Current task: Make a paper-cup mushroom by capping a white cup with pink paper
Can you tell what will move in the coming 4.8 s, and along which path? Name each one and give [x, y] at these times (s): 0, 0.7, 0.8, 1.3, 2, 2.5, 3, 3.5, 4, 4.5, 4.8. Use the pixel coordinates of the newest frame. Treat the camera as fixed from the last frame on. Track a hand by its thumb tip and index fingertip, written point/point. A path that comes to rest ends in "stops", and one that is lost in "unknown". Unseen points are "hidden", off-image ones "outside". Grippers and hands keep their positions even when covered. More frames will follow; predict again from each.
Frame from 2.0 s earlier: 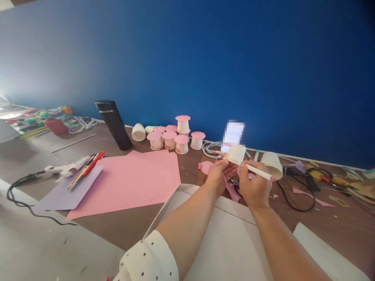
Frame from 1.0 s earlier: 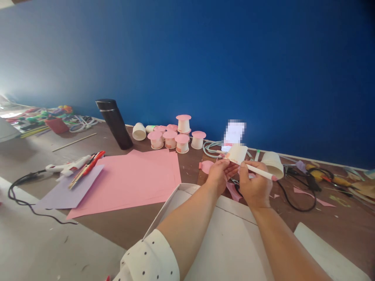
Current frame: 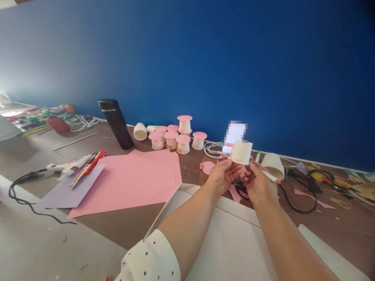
white marker with pink end: [267, 174] [265, 174] [261, 172] [259, 174] stops
left hand: [232, 159]/[234, 160] [241, 162]/[241, 164] [238, 161]/[238, 163] [235, 160]/[235, 162] [238, 161]/[236, 163] stops
right hand: [248, 163]/[252, 162] [246, 164]/[250, 163] [248, 164]/[253, 162] [246, 164]/[245, 161] [243, 165]/[244, 164] stops

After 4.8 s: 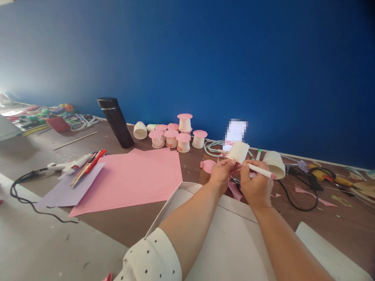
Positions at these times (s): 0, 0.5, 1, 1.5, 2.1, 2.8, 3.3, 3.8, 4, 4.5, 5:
white marker with pink end: [258, 169] [260, 170] [258, 169] [261, 168] [260, 168] [262, 169] [261, 169] [261, 168] [261, 168] [261, 168] [266, 170]
left hand: [239, 158]/[236, 161] [238, 158]/[236, 161] [236, 158]/[235, 160] [236, 158]/[235, 160] [235, 158]/[235, 160] [232, 159]/[234, 159] stops

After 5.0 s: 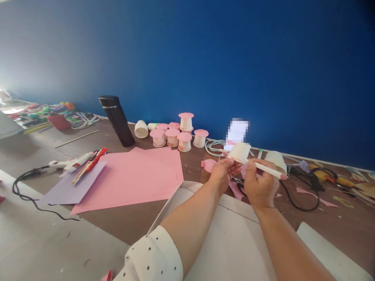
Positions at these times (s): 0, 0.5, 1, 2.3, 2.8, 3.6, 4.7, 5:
white paper cup with drawing: [240, 152] [240, 149] [245, 152] [231, 149] [235, 150] [237, 151] stops
white marker with pink end: [268, 169] [268, 171] [271, 173] [267, 171] [258, 171] stops
left hand: [233, 159]/[235, 159] [235, 156]/[236, 157] [242, 160]/[243, 162] [227, 156]/[231, 157] [234, 156]/[235, 159] [237, 158]/[237, 160] stops
right hand: [250, 162]/[250, 161] [255, 161]/[255, 158] [251, 161]/[254, 161] [259, 161]/[258, 154] [247, 162]/[246, 160] stops

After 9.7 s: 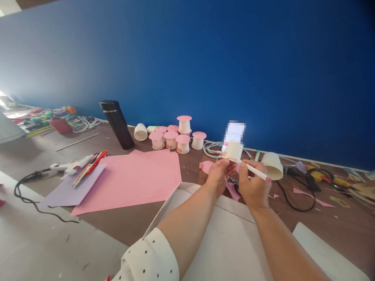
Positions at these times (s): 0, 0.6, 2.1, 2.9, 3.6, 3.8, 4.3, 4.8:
white paper cup with drawing: [234, 151] [233, 151] [245, 151] [254, 161] [242, 162] [231, 156] [229, 158] [232, 160]
white marker with pink end: [254, 170] [256, 171] [268, 172] [269, 174] [257, 171] [260, 170] [260, 170] [257, 173]
left hand: [230, 158]/[231, 160] [227, 159]/[228, 159] [238, 160]/[241, 160] [247, 166]/[251, 168] [231, 154]/[239, 160] [225, 153]/[231, 156] [227, 156]/[227, 155] [234, 160]/[232, 154]
right hand: [242, 164]/[243, 162] [244, 163]/[244, 162] [253, 158]/[252, 161] [249, 166]/[251, 169] [237, 167]/[240, 169] [246, 162]/[244, 162] [248, 162]/[248, 156] [244, 163]/[244, 158]

